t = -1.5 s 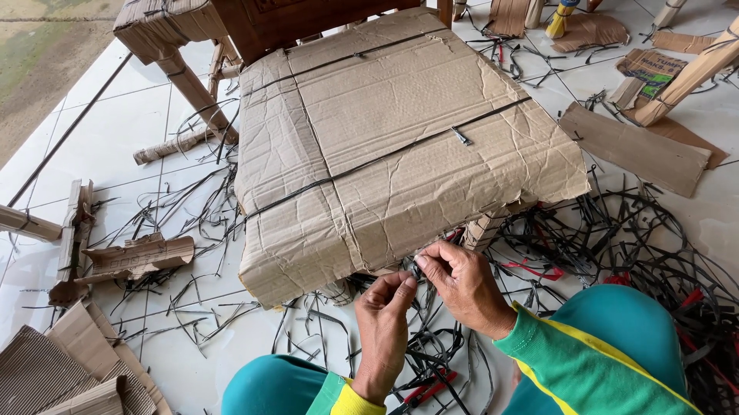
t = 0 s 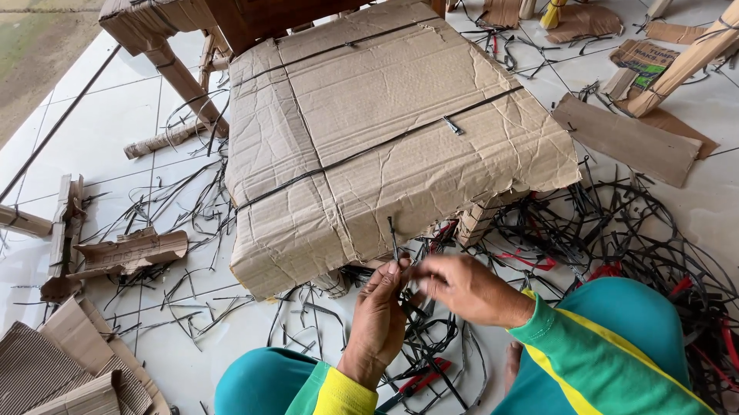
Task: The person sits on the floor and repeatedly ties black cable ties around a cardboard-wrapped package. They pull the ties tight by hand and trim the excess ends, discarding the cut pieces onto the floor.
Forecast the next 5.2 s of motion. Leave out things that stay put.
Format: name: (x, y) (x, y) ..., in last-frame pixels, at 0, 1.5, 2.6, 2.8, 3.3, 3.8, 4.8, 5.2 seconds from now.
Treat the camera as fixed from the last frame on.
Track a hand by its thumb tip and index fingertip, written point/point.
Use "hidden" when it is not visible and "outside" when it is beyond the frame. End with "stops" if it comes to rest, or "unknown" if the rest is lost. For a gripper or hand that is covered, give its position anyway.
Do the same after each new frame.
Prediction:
black tying strap: (402, 265) (420, 271) (429, 255) (432, 257) (415, 262) (438, 252) (409, 269) (427, 244)
left hand: (396, 268)/(402, 264) (417, 275)/(421, 282) (418, 276)/(417, 280) (436, 286)/(412, 310) (396, 262)/(402, 274) (405, 275)/(391, 281) (369, 262)/(376, 270) (412, 260)/(390, 288)
right hand: (418, 285)/(408, 280) (424, 261)/(423, 266) (433, 241)/(427, 253) (433, 243)/(428, 254) (422, 271)/(442, 288) (440, 235)/(445, 256) (415, 271)/(443, 286) (439, 243)/(450, 258)

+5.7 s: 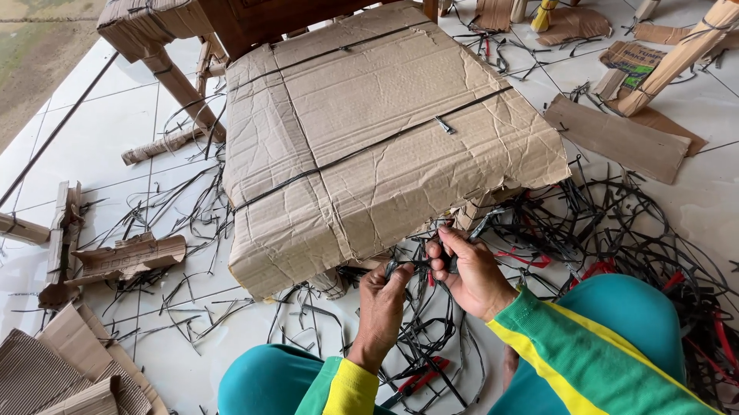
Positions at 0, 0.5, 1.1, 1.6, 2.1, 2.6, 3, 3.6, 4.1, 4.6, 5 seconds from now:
black tying strap: (425, 256) (425, 249) (423, 247) (430, 241) (454, 231) (453, 228) (436, 260) (422, 268) (465, 225) (477, 210) (526, 219)
left hand: (409, 266)/(394, 289) (392, 253)/(396, 280) (394, 256)/(398, 277) (387, 259)/(399, 270) (356, 277)/(360, 280) (376, 261)/(365, 284) (430, 280)/(420, 272) (376, 263)/(371, 275) (399, 254)/(402, 264) (367, 274)/(368, 278) (396, 310)/(397, 298)
right hand: (440, 230)/(439, 240) (428, 238)/(420, 258) (431, 233)/(435, 257) (436, 231)/(443, 260) (472, 207)/(453, 225) (457, 216)/(473, 243) (455, 218)/(452, 243) (441, 266)/(450, 270) (466, 205)/(459, 231) (479, 208)/(473, 223) (533, 178)/(521, 200)

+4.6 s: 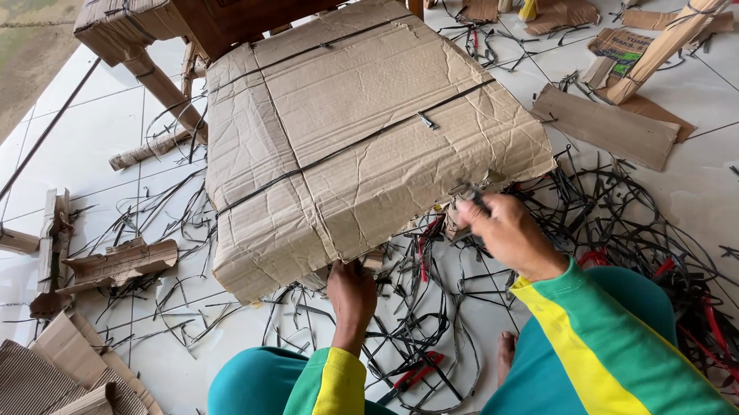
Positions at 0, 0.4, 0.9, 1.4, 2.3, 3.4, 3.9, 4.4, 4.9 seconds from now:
black tying strap: (464, 205) (510, 213) (444, 248) (439, 247) (411, 251) stops
left hand: (358, 272)/(359, 276) (388, 307)/(389, 296) (387, 288)/(403, 274) (444, 288)/(440, 281) (416, 265)/(407, 267) (399, 260)/(406, 258) (407, 263)/(411, 265) (407, 263)/(413, 268) (411, 266)/(412, 274)
right hand: (464, 203)/(459, 219) (516, 172)/(505, 195) (435, 228)/(434, 258) (425, 234)/(431, 267) (422, 259)/(421, 261) (420, 263)/(429, 268) (406, 271)/(405, 260) (416, 263)/(412, 263) (418, 263)/(414, 264)

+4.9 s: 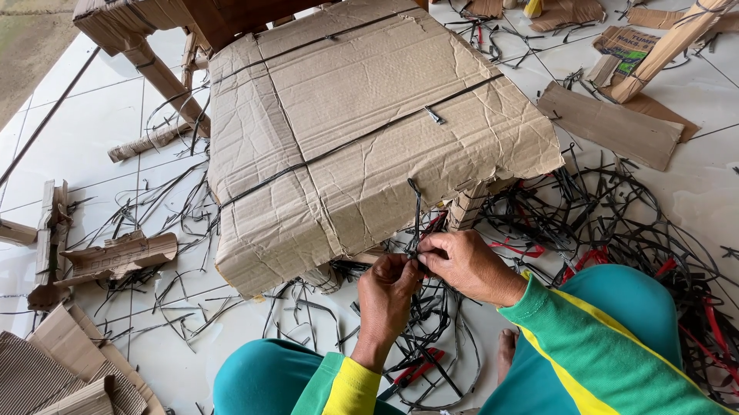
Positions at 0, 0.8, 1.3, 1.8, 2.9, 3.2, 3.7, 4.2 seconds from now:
black tying strap: (413, 251) (414, 252) (414, 260) (412, 225) (425, 243) (428, 251) stops
left hand: (416, 261)/(416, 269) (401, 262)/(404, 264) (386, 255)/(381, 254) (370, 243)/(380, 256) (385, 275)/(397, 278) (433, 286)/(430, 266) (421, 279)/(419, 261) (416, 280)/(424, 242)
right hand: (422, 258)/(419, 258) (427, 251)/(426, 250) (436, 227)/(432, 228) (450, 211)/(443, 218) (460, 209)/(465, 224) (430, 233)/(443, 255) (434, 227)/(445, 248) (428, 255)/(458, 263)

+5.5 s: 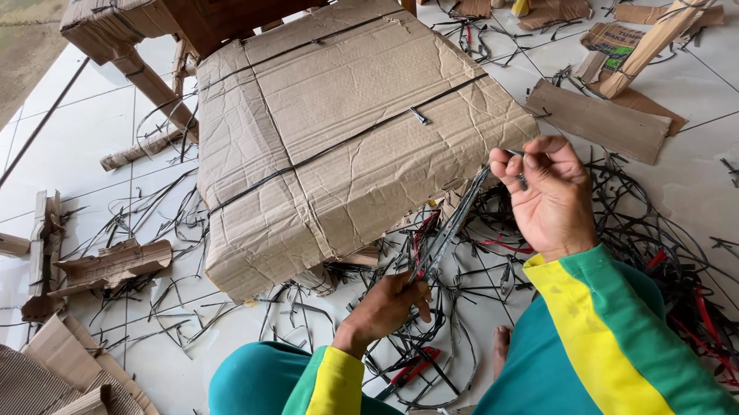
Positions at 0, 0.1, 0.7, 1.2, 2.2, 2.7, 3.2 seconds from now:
black tying strap: (457, 217) (476, 214) (427, 238) (412, 272) (503, 220) (526, 201) (507, 192)
left hand: (426, 281)/(427, 302) (422, 281)/(423, 302) (409, 269)/(420, 278) (420, 275)/(429, 284) (394, 303)/(384, 293) (369, 304)/(348, 288) (397, 312)/(385, 263)
right hand: (522, 162)/(526, 150) (545, 153)/(550, 129) (462, 202)/(458, 208) (418, 255)/(434, 273) (564, 149)/(550, 122) (601, 132)/(584, 123) (508, 197)/(494, 184)

